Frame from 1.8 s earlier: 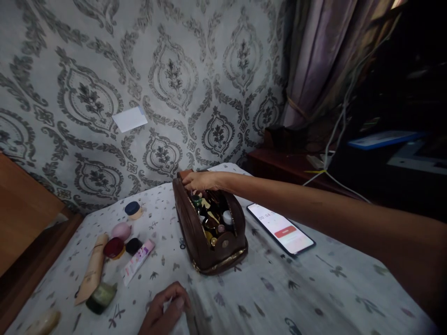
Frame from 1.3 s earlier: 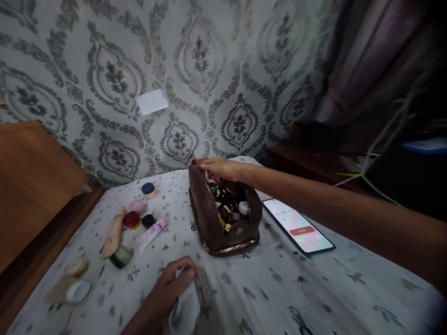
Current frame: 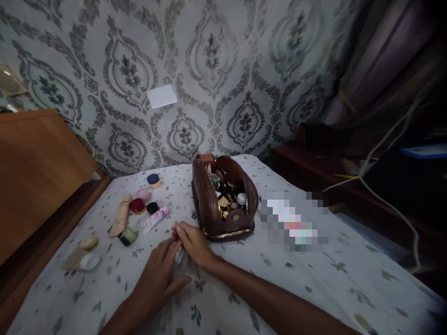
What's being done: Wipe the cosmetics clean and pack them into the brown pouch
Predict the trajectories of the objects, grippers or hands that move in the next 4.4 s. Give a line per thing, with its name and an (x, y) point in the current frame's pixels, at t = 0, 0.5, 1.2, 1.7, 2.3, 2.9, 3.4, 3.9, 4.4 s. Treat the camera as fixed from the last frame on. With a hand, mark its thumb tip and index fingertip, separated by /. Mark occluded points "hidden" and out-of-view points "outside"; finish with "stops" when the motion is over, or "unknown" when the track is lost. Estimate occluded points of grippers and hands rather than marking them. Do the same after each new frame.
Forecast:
cream-yellow tube with white cap: (80, 262) (80, 262) (83, 264) (86, 266) (92, 273) (170, 251) (183, 248) (176, 261) (186, 240)
white wipe: (180, 257) (172, 265) (82, 249) (71, 255) (55, 265) (141, 220) (178, 241) (160, 231) (169, 233)
left hand: (185, 273)/(184, 242) (169, 259)/(168, 265) (86, 238)/(86, 241) (91, 248)/(72, 260) (68, 257)/(63, 272) (147, 211)/(157, 213) (188, 241)/(185, 228) (170, 228)/(170, 227) (171, 229)/(164, 222)
right hand: (177, 226)/(171, 234) (175, 227)/(170, 234) (172, 229)/(169, 236) (172, 230)/(170, 240) (163, 245)/(163, 249) (163, 253)/(162, 250) (184, 227)/(173, 235) (175, 246)/(173, 244) (187, 231)/(178, 237)

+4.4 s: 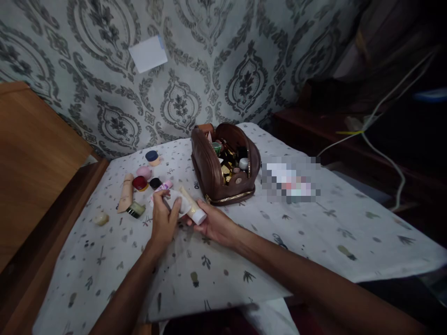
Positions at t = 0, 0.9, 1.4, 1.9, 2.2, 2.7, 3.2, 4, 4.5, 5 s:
cream-yellow tube with white cap: (192, 207) (200, 215) (198, 214) (193, 212) (188, 208) (193, 212) (184, 211) (187, 211) (192, 212) (196, 215)
white wipe: (176, 202) (190, 208) (197, 209) (180, 206) (204, 209) (178, 205) (201, 209) (206, 213) (177, 201) (188, 205)
left hand: (177, 198)/(169, 193) (191, 210)/(189, 192) (191, 221)/(201, 206) (178, 214)/(185, 200) (198, 231)/(208, 214) (174, 213)/(182, 198) (198, 230)/(206, 213) (198, 231)/(209, 215) (177, 213)/(183, 199) (183, 218)/(191, 204)
right hand: (192, 199)/(184, 205) (204, 225)/(203, 214) (205, 225)/(205, 218) (206, 225)/(204, 217) (207, 223)/(208, 221) (204, 223)/(202, 216) (204, 221)/(205, 223) (206, 222)/(206, 222) (203, 222)/(200, 214) (203, 222)/(202, 215)

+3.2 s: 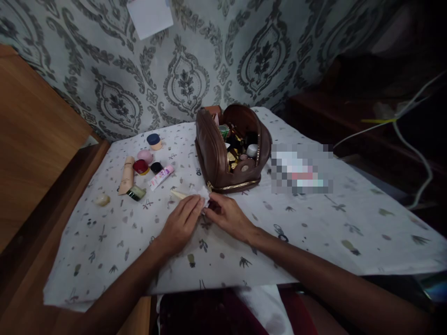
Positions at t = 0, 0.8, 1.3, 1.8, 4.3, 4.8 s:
cream-yellow tube with white cap: (185, 196) (188, 196) (193, 198) (197, 200) (192, 210) (214, 197)
white wipe: (203, 195) (207, 199) (178, 186) (189, 190) hidden hidden
left hand: (198, 216)/(208, 200) (198, 217)/(211, 202) (178, 198)/(184, 184) (183, 204)/(192, 190) unknown
right hand: (205, 208)/(206, 209) (207, 208)/(207, 209) (204, 208)/(201, 200) (204, 209)/(203, 202) (195, 220)/(185, 204) (233, 222)/(218, 202)

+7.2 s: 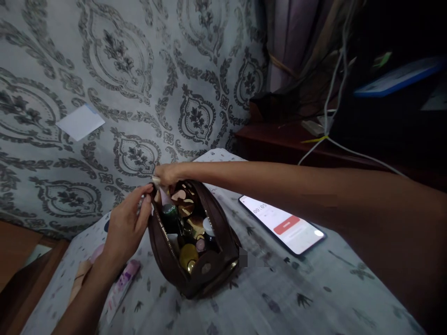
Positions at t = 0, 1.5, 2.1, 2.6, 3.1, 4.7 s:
left hand: (149, 198)/(153, 188) (149, 221)/(153, 207) (150, 223)/(153, 209) (151, 223)/(154, 210) (152, 224)/(154, 211) outside/(56, 329)

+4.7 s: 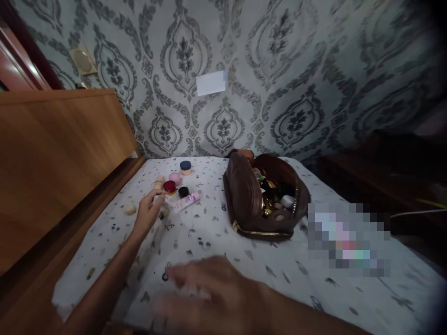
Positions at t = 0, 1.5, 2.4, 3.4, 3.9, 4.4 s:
pink and white tube: (185, 202) (213, 237) (203, 237) (208, 240) (199, 237) (202, 240)
white wipe: hidden (219, 237) (194, 224) (206, 237) (207, 240) (208, 243)
left hand: (166, 195)/(169, 195) (218, 240)/(216, 245) (193, 222)/(198, 223) (202, 244)/(211, 239) (183, 228)/(187, 227) (204, 245)/(207, 246)

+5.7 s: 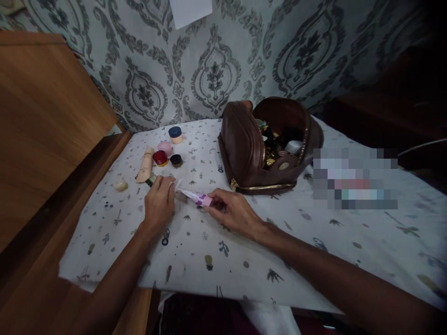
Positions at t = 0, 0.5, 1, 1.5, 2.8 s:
white wipe: (177, 187) (195, 194) (209, 199) (209, 201) hidden
left hand: (173, 184)/(178, 181) (191, 191)/(196, 187) (202, 199)/(208, 194) (200, 199)/(206, 193) (199, 201)/(205, 197)
right hand: (206, 207)/(209, 206) (207, 202)/(210, 205) (208, 200)/(213, 204) (208, 198)/(207, 197) (209, 197)/(212, 202)

